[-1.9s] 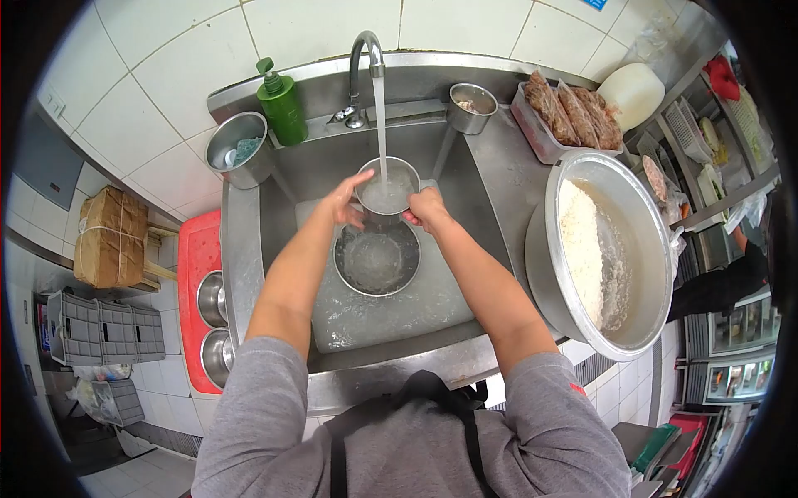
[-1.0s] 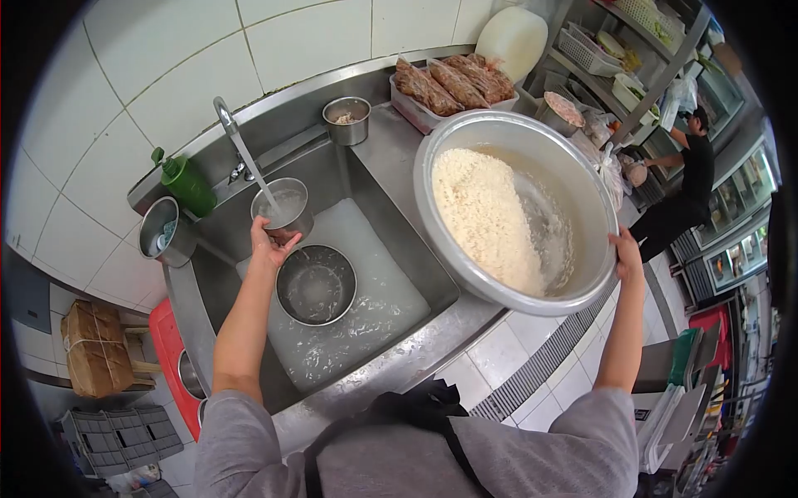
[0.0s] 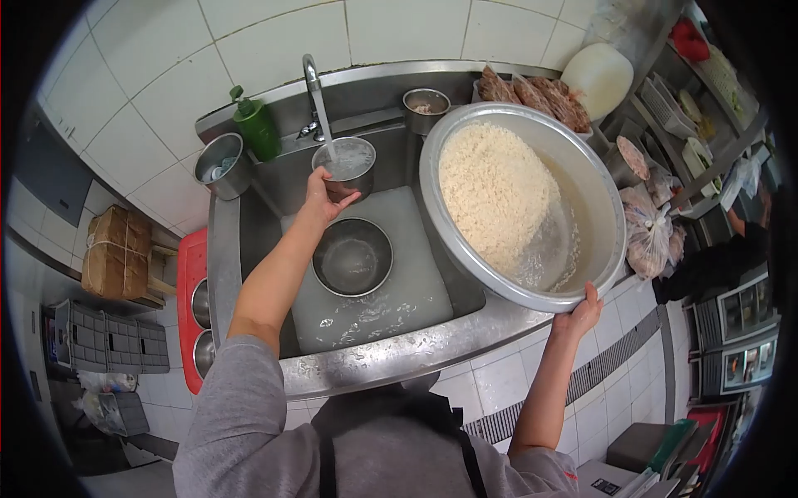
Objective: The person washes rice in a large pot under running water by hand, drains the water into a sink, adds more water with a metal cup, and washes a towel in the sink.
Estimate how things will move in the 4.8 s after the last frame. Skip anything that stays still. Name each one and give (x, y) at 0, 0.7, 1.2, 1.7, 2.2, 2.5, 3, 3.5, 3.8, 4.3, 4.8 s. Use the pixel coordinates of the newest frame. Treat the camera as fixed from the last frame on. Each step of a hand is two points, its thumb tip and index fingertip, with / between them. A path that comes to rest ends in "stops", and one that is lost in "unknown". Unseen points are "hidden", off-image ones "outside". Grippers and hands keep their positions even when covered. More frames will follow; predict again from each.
small metal cup: (345, 167) (437, 81) (453, 90) (351, 150) (365, 168) (346, 192) (340, 191) (339, 190) (338, 196) (339, 204) (340, 204)
left hand: (331, 173)/(342, 178) (426, 91)/(405, 62) (427, 89)/(423, 61) (344, 130)/(343, 131) (352, 166)/(355, 170) (336, 200)/(340, 199) (332, 202)/(337, 205) (331, 202)/(335, 201) (330, 208)/(331, 204) (331, 214)/(336, 211) (333, 215)/(337, 212)

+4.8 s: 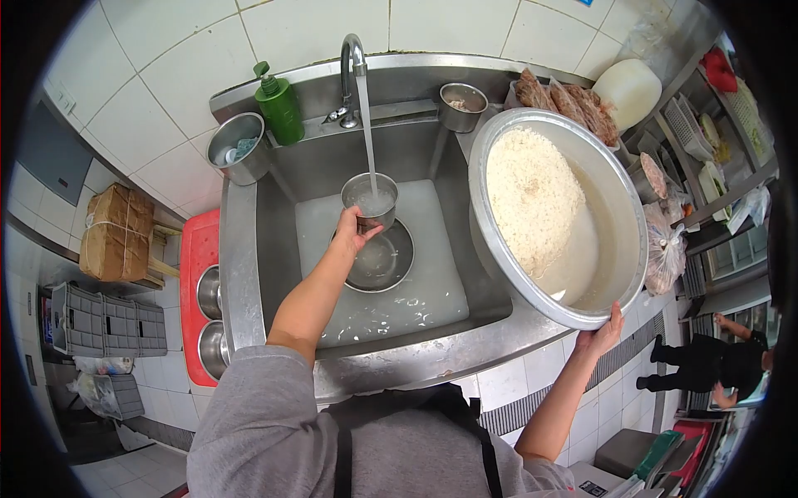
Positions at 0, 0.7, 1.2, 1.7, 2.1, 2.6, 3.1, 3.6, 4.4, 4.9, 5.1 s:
small metal cup: (370, 200) (365, 178) (372, 157) (390, 142) (491, 107) (583, 132) (404, 147) (374, 154) (372, 190) (373, 202) (373, 207)
left hand: (362, 212)/(366, 208) (356, 191)/(360, 191) (362, 172)/(363, 176) (385, 153)/(381, 151) (485, 126)/(456, 87) (556, 144)/(589, 122) (395, 153)/(371, 136) (371, 167)/(371, 162) (372, 201)/(369, 196) (373, 213)/(367, 209) (374, 216)/(367, 214)
right hand: (617, 303)/(617, 300) (629, 307)/(642, 310) (556, 173)/(557, 152) (540, 228)/(528, 197) (543, 241)/(532, 213) (541, 246)/(521, 219) (535, 139)/(535, 140) (534, 250)/(520, 232) (547, 248)/(535, 220) stops

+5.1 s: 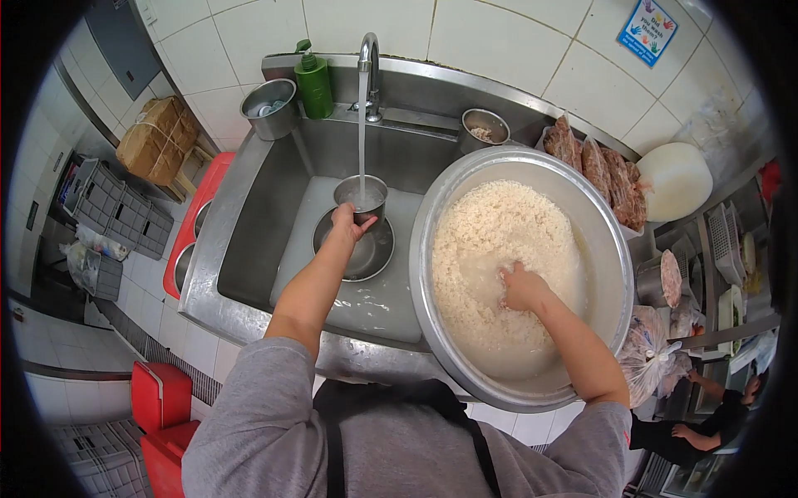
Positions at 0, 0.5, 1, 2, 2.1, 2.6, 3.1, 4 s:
small metal cup: (360, 199) (359, 204) (357, 181) (389, 107) (413, 109) (543, 159) (456, 128) (365, 155)
left hand: (355, 207)/(354, 203) (355, 212)/(351, 210) (350, 189)/(352, 186) (378, 112)/(379, 112) (397, 120)/(389, 108) (510, 166)/(536, 124) (430, 137)/(431, 93) (357, 163)/(362, 160)
right hand: (504, 303)/(504, 269) (503, 304)/(503, 270) (503, 304)/(503, 269) (503, 304)/(502, 271) (503, 304)/(502, 272) (508, 296)/(500, 275) (543, 212)/(549, 206) (547, 258)/(557, 241)

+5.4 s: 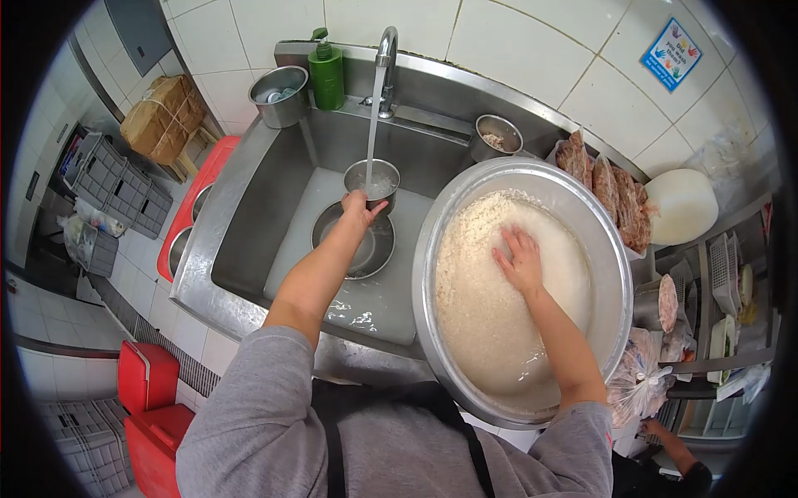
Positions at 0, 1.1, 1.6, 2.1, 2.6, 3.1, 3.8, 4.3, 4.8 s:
small metal cup: (372, 184) (370, 204) (385, 161) (504, 140) (607, 205) (392, 151) (363, 201) (364, 206) (365, 208)
left hand: (366, 194)/(359, 190) (364, 211)/(360, 211) (374, 177)/(376, 169) (481, 154)/(472, 102) (573, 196)/(617, 195) (381, 167)/(380, 155) (358, 204)/(356, 207) (358, 211)/(361, 213) (360, 211)/(362, 212)

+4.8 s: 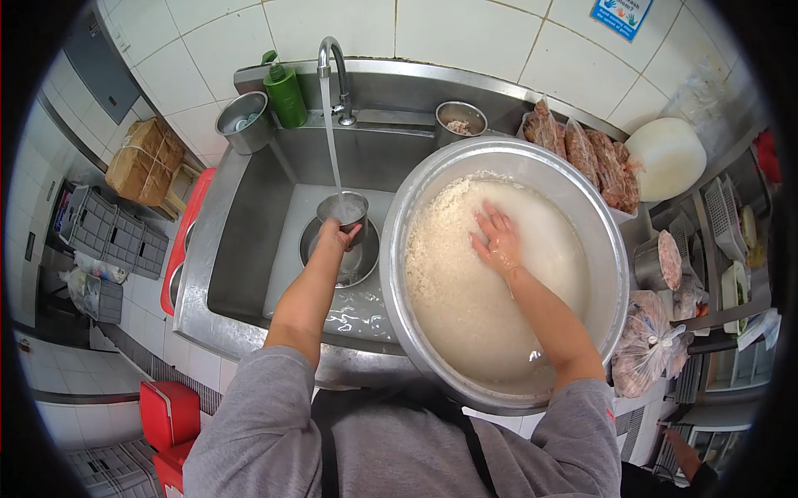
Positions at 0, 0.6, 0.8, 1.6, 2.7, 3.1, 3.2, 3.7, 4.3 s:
small metal cup: (343, 215) (343, 214) (342, 213) (335, 175) (474, 106) (555, 152) (562, 160) (375, 133) (342, 156)
left hand: (338, 219)/(341, 220) (337, 217)/(339, 221) (338, 216)/(339, 221) (327, 181)/(328, 186) (450, 121)/(436, 83) (518, 160)/(557, 131) (522, 162)/(569, 145) (357, 148)/(353, 124) (333, 167)/(337, 162)
right hand: (475, 237)/(479, 216) (474, 237)/(477, 217) (473, 237)/(477, 217) (474, 238)/(477, 217) (475, 238)/(479, 215) (470, 238)/(475, 214) (473, 240)/(479, 215) (530, 232)/(527, 229) (419, 227)/(420, 223)

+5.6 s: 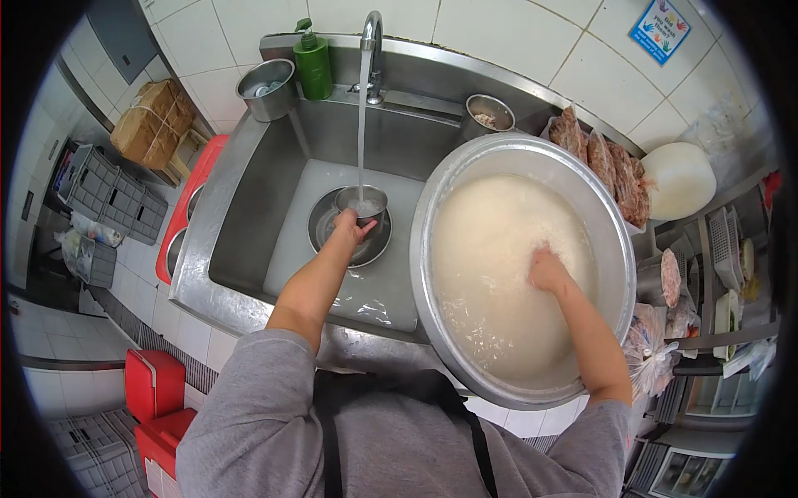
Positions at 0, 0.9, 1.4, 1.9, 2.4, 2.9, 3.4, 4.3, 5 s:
small metal cup: (362, 207) (356, 149) (362, 99) (463, 94) (566, 143) (448, 98) (359, 133) (367, 135) (359, 174)
left hand: (356, 213)/(353, 212) (350, 152)/(349, 153) (357, 99)/(351, 108) (447, 108)/(432, 77) (533, 145)/(568, 115) (426, 108)/(417, 74) (350, 144)/(350, 136) (361, 144)/(364, 139) (353, 178)/(351, 176)
right hand: (534, 271)/(535, 259) (532, 272)/(530, 257) (526, 268)/(525, 257) (527, 275)/(528, 260) (528, 277)/(525, 262) (550, 209)/(560, 200) (440, 280)/(443, 256) (527, 369)/(527, 369) (556, 312)/(558, 310)

